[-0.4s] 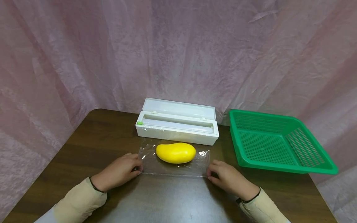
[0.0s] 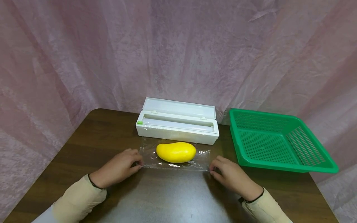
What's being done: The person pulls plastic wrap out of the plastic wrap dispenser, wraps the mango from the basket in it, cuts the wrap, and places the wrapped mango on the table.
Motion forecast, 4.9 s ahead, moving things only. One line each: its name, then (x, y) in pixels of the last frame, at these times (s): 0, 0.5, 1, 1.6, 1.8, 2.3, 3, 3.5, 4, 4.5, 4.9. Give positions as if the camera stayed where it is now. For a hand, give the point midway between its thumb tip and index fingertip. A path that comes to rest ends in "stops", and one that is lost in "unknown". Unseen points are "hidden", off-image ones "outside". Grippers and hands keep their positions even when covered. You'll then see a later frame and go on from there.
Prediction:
clear plastic wrap sheet: (176, 160) (176, 156) (177, 153) (177, 152) (177, 153) (178, 152) (176, 149) (177, 149) (177, 149) (176, 147) (176, 145)
left hand: (140, 167) (141, 156) (143, 149) (147, 146) (150, 143) (171, 151) (170, 148) (168, 147) (167, 147) (168, 146) (167, 144)
right hand: (209, 172) (210, 164) (210, 158) (208, 154) (207, 154) (207, 153) (182, 150) (184, 148) (184, 147) (185, 145) (186, 144)

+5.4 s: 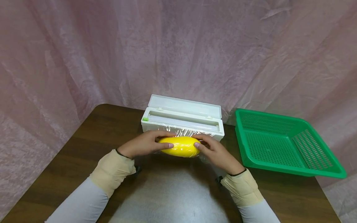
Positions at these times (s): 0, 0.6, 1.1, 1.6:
right hand: (191, 141) (193, 139) (196, 132) (178, 147)

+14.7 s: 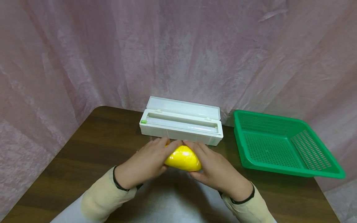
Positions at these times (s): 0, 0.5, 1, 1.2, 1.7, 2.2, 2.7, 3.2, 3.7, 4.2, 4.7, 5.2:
yellow mango: (181, 157) (181, 159) (182, 156) (182, 155) (181, 155) (179, 156) (179, 155) (179, 155) (180, 154) (181, 153) (180, 151) (181, 148)
clear plastic wrap sheet: (182, 152) (181, 154) (182, 152) (182, 151) (179, 152) (179, 152) (179, 151) (180, 151) (181, 149) (182, 149) (180, 147) (181, 145)
left hand: (173, 157) (173, 159) (173, 158) (174, 158) (173, 158) (171, 158) (173, 152) (179, 155) (178, 152) (177, 153) (176, 149) (176, 147)
right hand: (184, 158) (185, 158) (189, 152) (180, 155) (175, 157) (179, 156) (179, 157) (180, 155) (182, 153) (184, 153) (177, 152) (183, 148)

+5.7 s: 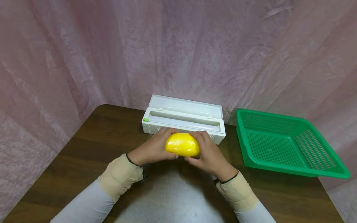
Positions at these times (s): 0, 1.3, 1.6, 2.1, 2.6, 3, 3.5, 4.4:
yellow mango: (182, 144) (180, 136) (180, 137) (181, 136) (180, 137) (182, 136) (182, 135) (183, 132)
clear plastic wrap sheet: (182, 142) (181, 135) (180, 135) (181, 135) (181, 135) (182, 134) (183, 133) (184, 131)
left hand: (177, 145) (176, 137) (174, 138) (177, 138) (170, 134) (170, 135) (170, 133) (170, 129)
right hand: (186, 146) (187, 138) (185, 137) (186, 137) (185, 137) (186, 137) (187, 135) (188, 133)

